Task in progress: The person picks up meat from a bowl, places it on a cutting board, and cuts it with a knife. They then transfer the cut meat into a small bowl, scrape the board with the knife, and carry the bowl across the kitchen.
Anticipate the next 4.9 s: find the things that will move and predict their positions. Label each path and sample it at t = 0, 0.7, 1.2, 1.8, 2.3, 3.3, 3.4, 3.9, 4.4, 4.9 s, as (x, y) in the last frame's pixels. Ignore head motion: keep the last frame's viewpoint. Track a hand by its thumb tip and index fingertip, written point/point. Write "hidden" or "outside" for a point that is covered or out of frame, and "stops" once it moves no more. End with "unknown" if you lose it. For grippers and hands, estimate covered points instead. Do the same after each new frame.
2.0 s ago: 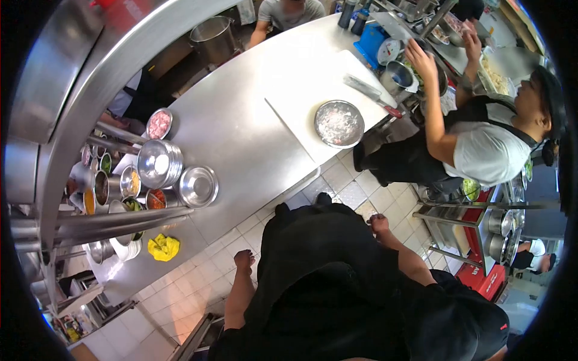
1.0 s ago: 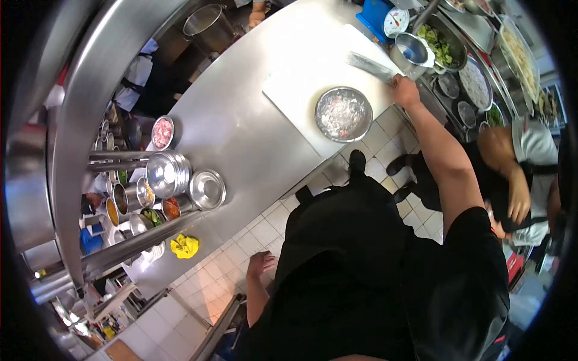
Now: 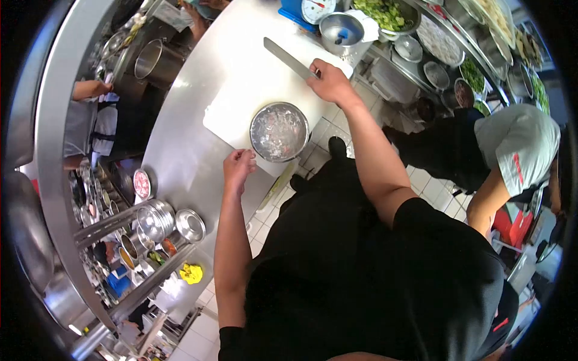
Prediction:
cleaver with red handle: (294, 64) (297, 80) (304, 84) (362, 92) (344, 94) (353, 83) (352, 82) (333, 84) (334, 142) (347, 145)
steel bowl with food scraps: (279, 132) (279, 132) (279, 132) (278, 133) (294, 173) (308, 193) (307, 193) (327, 170) (325, 147) (320, 158)
left hand: (250, 149)/(251, 150) (249, 149)/(252, 151) (245, 145)/(248, 146) (255, 147)/(254, 148) (281, 195)/(280, 190) (298, 211)/(298, 208) (298, 212)/(298, 210) (315, 184)/(315, 182) (318, 163)/(317, 164) (317, 175)/(316, 173)
right hand: (309, 79)/(314, 72) (308, 100)/(312, 92) (319, 104)/(323, 96) (369, 99)/(376, 102) (356, 98)/(363, 99) (357, 91)/(360, 96) (355, 90)/(360, 95) (338, 91)/(346, 89) (346, 135)/(349, 131) (365, 141)/(351, 136)

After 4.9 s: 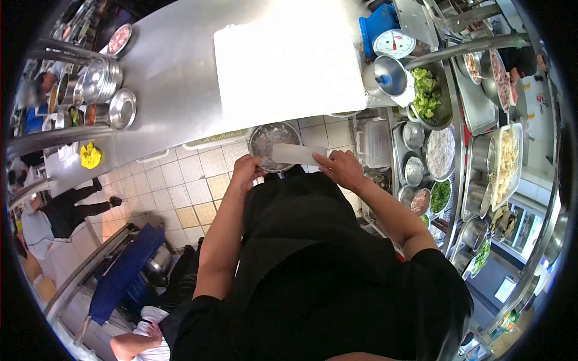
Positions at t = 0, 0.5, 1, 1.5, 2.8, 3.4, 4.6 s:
cleaver with red handle: (304, 156) (330, 167) (366, 128) (332, 105) (335, 88) (325, 101) (299, 129)
steel bowl with food scraps: (275, 147) (267, 147) (278, 144) (282, 141) (285, 139) (288, 138) (280, 137)
left hand: (260, 158)/(261, 155) (255, 161)/(256, 158) (263, 155)/(265, 152) (266, 152)/(267, 149) (271, 149)/(271, 146) (273, 148)/(274, 146) (265, 146)/(266, 143)
right hand: (324, 166)/(317, 153) (350, 177)/(343, 164) (363, 140)/(363, 148) (337, 117)/(340, 125) (342, 97)/(352, 103) (333, 115)/(341, 120) (316, 135)/(325, 135)

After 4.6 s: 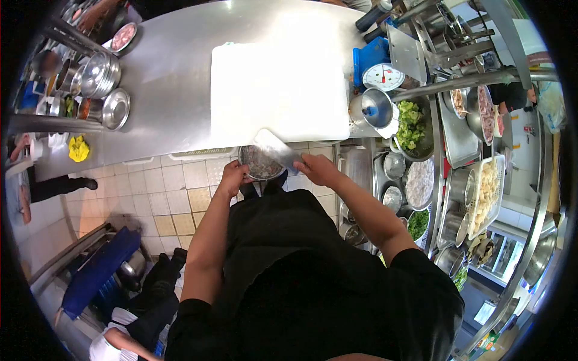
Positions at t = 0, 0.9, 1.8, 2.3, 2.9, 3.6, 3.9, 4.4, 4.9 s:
cleaver with red handle: (282, 153) (282, 165) (311, 185) (280, 166) (299, 186) (323, 102) (327, 110) stops
steel bowl with food scraps: (263, 158) (259, 161) (245, 164) (246, 166) (239, 182) (240, 269) (253, 308) (276, 339) (280, 349)
left hand: (247, 166)/(249, 163) (244, 170)/(244, 168) (233, 175)/(235, 171) (234, 180)/(236, 176) (239, 200)/(238, 197) (253, 281)/(251, 280) (268, 314)/(264, 313) (289, 338)/(286, 338) (289, 348)/(286, 345)
right hand: (298, 161)/(306, 161) (300, 172)/(301, 166) (324, 197)/(319, 187) (300, 178)/(297, 177) (326, 186)/(316, 179) (329, 120)/(327, 107) (284, 180)/(279, 171) (266, 249)/(267, 245) (221, 269)/(221, 263)

